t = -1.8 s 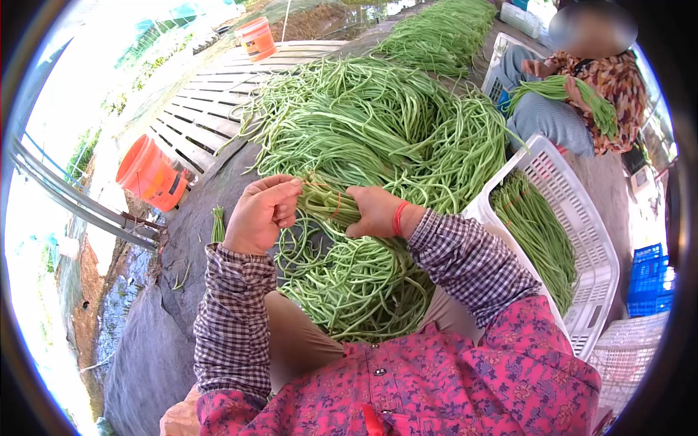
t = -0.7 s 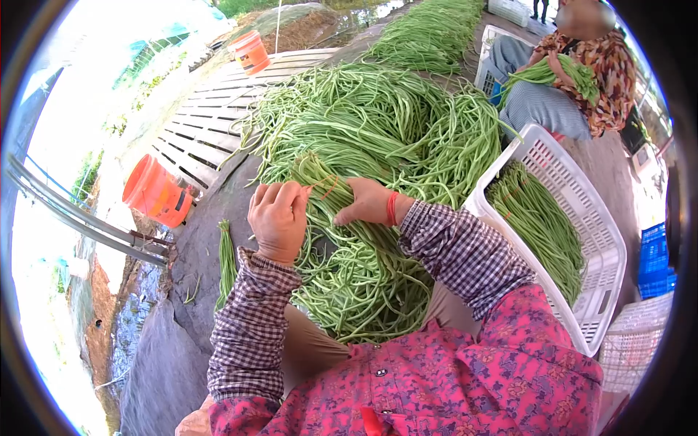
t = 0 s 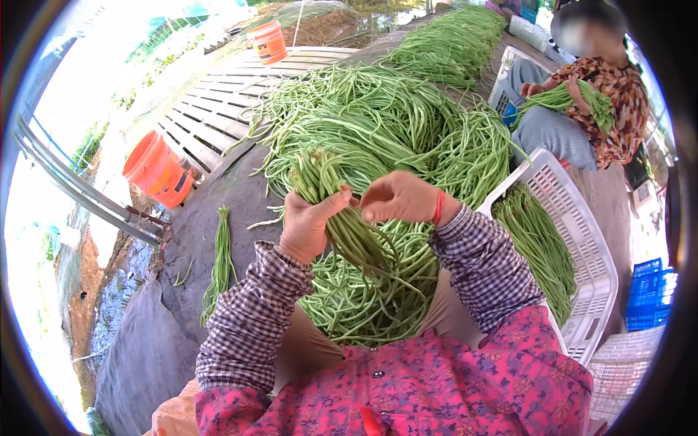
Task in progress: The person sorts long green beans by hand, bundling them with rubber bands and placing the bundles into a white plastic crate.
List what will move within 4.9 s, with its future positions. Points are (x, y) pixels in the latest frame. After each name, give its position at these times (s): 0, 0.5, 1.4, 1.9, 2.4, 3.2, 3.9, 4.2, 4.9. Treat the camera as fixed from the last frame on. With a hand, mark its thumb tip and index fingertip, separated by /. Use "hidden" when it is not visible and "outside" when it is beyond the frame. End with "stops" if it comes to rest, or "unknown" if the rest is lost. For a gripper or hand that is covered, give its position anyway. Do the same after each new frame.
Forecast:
banded bundle of long green beans: (345, 223) (348, 227) (341, 224) (336, 223) (347, 228) (339, 221) (341, 204) (326, 214) (281, 212)
left hand: (344, 197)/(345, 188) (359, 202)/(351, 184) (354, 220)/(357, 189) (344, 220)/(347, 202) (357, 235)/(360, 214) (346, 219)/(337, 191) (339, 211)/(319, 188) (328, 201)/(315, 185) (254, 188)/(270, 164)
right hand: (362, 211)/(361, 197) (374, 167)/(378, 163) (366, 178)/(370, 175) (393, 171)/(382, 174) (368, 197)/(367, 182) (385, 176)/(391, 184) (355, 205)/(365, 204) (366, 233)/(365, 243) (314, 230)/(315, 224)

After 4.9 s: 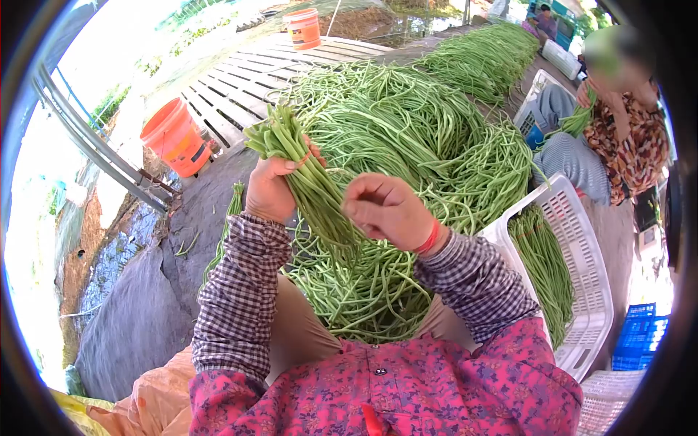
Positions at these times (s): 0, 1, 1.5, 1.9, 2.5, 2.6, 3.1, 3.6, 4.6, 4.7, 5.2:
banded bundle of long green beans: (313, 191) (335, 190) (342, 187) (322, 173) (347, 192) (347, 192) (346, 195) (308, 170) (307, 169) (292, 165) (338, 177)
single long green bean: hidden hidden hidden (415, 159) (394, 159) (378, 167) (367, 168) (454, 154) hidden hidden hidden
single long green bean: hidden hidden hidden hidden hidden hidden hidden (429, 175) (346, 181) (360, 204) hidden
left hand: (290, 162)/(309, 141) (330, 183)/(343, 160) (335, 175)/(345, 161) (309, 152)/(311, 140) (349, 179)/(349, 154) (343, 177)/(343, 154) (345, 189)/(349, 162) (294, 162)/(308, 131) (266, 153)/(266, 120) (239, 143)/(243, 117) (319, 146)/(336, 125)
right hand: (348, 213)/(349, 207) (358, 165)/(357, 161) (353, 195)/(368, 187) (400, 175)/(391, 172) (366, 175)/(377, 165) (362, 182)/(365, 168) (354, 178)/(361, 177) (443, 184)/(433, 182) (396, 197)/(397, 208) (442, 203)/(430, 206) (362, 198)/(342, 174)

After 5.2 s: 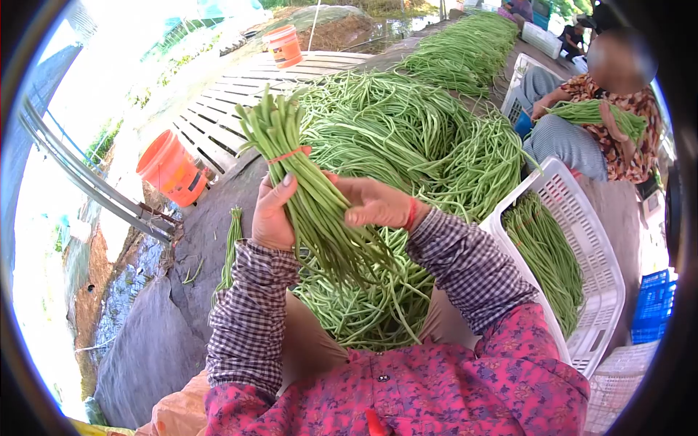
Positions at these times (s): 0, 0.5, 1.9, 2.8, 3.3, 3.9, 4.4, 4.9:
banded bundle of long green beans: (314, 198) (320, 211) (347, 221) (339, 227) (317, 208) (324, 214) stops
left hand: (290, 172)/(306, 148) (309, 183)/(312, 166) (368, 210)/(362, 177) (340, 203)/(324, 175) (291, 175)/(309, 149) (302, 201)/(313, 165) (320, 187)/(316, 164) (312, 200)/(313, 165)
right hand: (339, 216)/(321, 193) (331, 251)/(329, 225) (373, 164)/(372, 167) (383, 186)/(382, 194) (341, 236)/(324, 214) (347, 197)/(335, 191) (355, 187)/(346, 183) (361, 187)/(355, 182)

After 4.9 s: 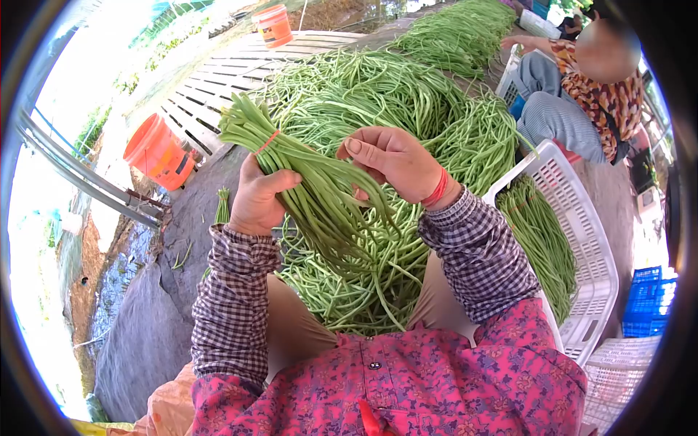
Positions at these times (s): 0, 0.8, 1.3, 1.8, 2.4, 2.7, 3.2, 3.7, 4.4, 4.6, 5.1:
banded bundle of long green beans: (311, 187) (299, 180) (286, 175) (275, 177) (320, 176) (324, 176) (316, 173) (321, 177) (343, 203) (356, 203) (351, 204)
left hand: (294, 176)/(296, 139) (282, 181)/(281, 128) (259, 153)/(254, 136) (254, 173)/(264, 124) (293, 181)/(307, 151) (276, 188)/(303, 151) (298, 175)/(307, 148) (289, 159)/(297, 135) (353, 205)/(359, 170) (373, 210)/(366, 164) (369, 198)/(371, 185)
right hand: (347, 161)/(340, 156) (337, 183)/(332, 183) (335, 187)/(327, 173) (325, 204)/(314, 162) (344, 153)/(334, 151) (362, 139)/(349, 146) (344, 174)/(326, 160) (370, 187)/(339, 159) (329, 202)/(307, 157) (338, 170)/(328, 156) (406, 106)/(359, 90)

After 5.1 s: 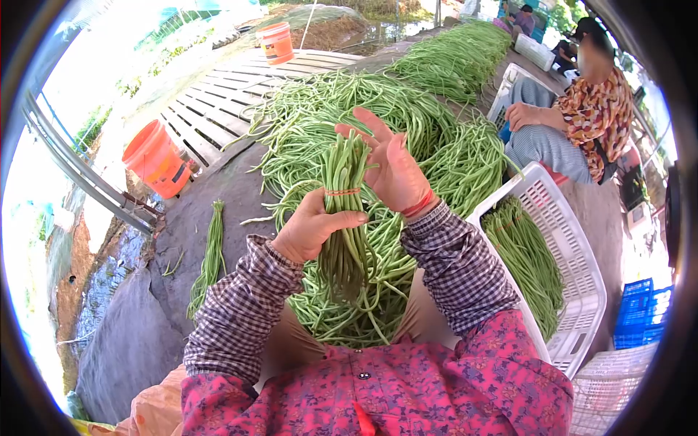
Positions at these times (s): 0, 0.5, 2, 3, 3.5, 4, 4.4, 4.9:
banded bundle of long green beans: (344, 218) (339, 219) (317, 203) (310, 206) (316, 206) (318, 198) (299, 203) (310, 196)
left hand: (360, 213)/(363, 201) (349, 194)/(358, 189) (324, 175)/(323, 166) (307, 189)/(318, 162) (316, 194)/(327, 166) (334, 203)/(336, 180) (316, 199)/(313, 176) (305, 181)/(316, 150)
right hand: (396, 131)/(355, 114) (361, 153)/(373, 139) (336, 222)/(344, 209) (323, 218)/(336, 208) (344, 185)/(346, 185) (354, 161)/(364, 162) (406, 161)/(403, 189) (313, 222)/(302, 193)

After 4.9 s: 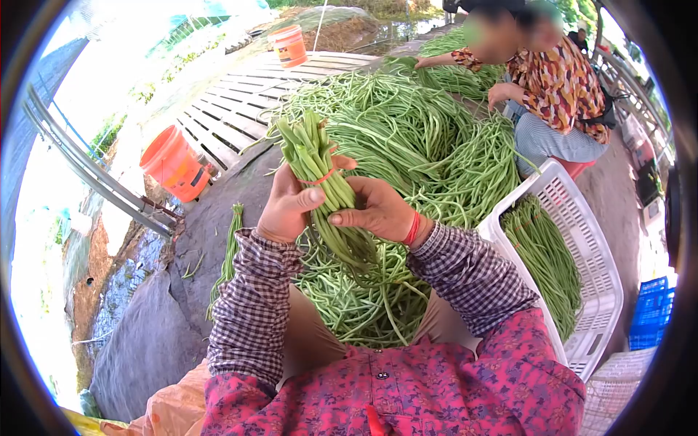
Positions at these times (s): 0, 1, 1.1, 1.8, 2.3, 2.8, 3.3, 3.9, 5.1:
left hand: (325, 184)/(335, 153) (335, 179)/(339, 159) (331, 177)/(334, 161) (351, 182)/(340, 166) (332, 174)/(321, 138) (319, 188)/(327, 155) (316, 185)/(326, 154) (321, 181)/(317, 155) (315, 190)/(324, 151)
right hand: (334, 224)/(322, 195) (347, 196)/(357, 185) (345, 205)/(357, 196) (363, 183)/(370, 169) (345, 175)/(339, 166) (356, 167)/(347, 157) (363, 183)/(355, 167) (346, 191)/(345, 183) (351, 194)/(351, 184)

